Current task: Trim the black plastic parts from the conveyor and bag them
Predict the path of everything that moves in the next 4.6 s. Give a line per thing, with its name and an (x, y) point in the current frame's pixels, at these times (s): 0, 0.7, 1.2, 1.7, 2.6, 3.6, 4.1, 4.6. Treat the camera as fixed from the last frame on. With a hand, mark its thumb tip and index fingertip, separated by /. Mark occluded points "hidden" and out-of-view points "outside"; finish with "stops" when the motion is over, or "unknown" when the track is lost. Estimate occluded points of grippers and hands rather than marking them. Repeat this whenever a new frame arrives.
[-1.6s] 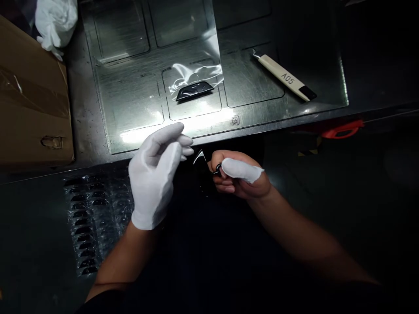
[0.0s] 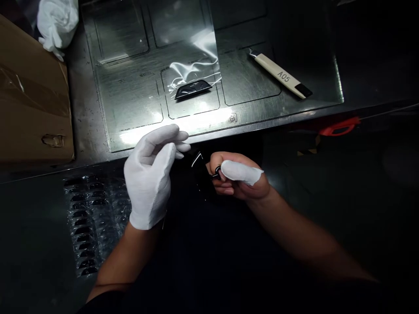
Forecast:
glossy black plastic part: (202, 176) (201, 173) (201, 169) (195, 167) (183, 178) (171, 143) (29, 184) (90, 194)
left hand: (176, 142)/(180, 129) (182, 147)/(186, 137) (185, 147)/(188, 138) (182, 148)/(184, 138) (169, 177)/(198, 161) (181, 163)/(187, 144) (32, 200)/(62, 170) (73, 205)/(106, 174)
right hand: (220, 166)/(222, 178) (219, 164)/(221, 176) (218, 159)/(219, 172) (211, 161)/(212, 171) (202, 182)/(194, 175) (197, 163)/(182, 155) outside (17, 33)/outside

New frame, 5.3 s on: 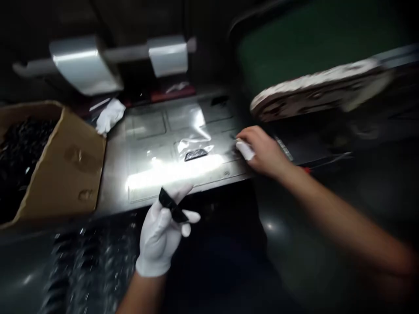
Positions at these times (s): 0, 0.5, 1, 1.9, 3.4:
glossy black plastic part: (173, 206) (176, 223) (183, 222) (184, 222) (193, 215)
beige trimming knife marked A05: (252, 145) (204, 211) (207, 212) (207, 214) (220, 206)
left hand: (172, 207)/(179, 192) (168, 222)/(185, 206) (176, 222)/(191, 206) (177, 220)/(195, 209) (189, 212)/(198, 204)
right hand: (239, 151)/(233, 142) (196, 228)/(188, 222) (202, 260)/(194, 218) (196, 240)/(201, 217) (216, 220)/(211, 211)

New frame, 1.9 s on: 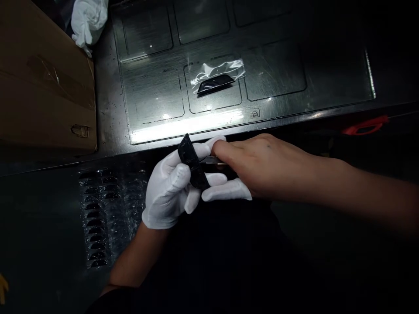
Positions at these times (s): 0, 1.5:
glossy black plastic part: (193, 163) (206, 155)
beige trimming knife marked A05: (223, 162) (256, 150)
left hand: (183, 158)/(209, 150) (200, 150)/(215, 143)
right hand: (206, 187)/(215, 164) (241, 165)/(230, 157)

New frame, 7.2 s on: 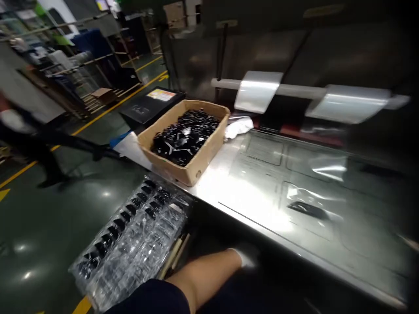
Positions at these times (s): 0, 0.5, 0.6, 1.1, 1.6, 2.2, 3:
glossy black plastic part: hidden hidden hidden (322, 289) (321, 277) outside (291, 201)
left hand: (272, 264)/(268, 258) (282, 259)/(278, 258) (289, 270)/(283, 264) (332, 312)/(315, 280) (347, 305)/(332, 273) (327, 221)/(323, 220) (292, 235)/(296, 231)

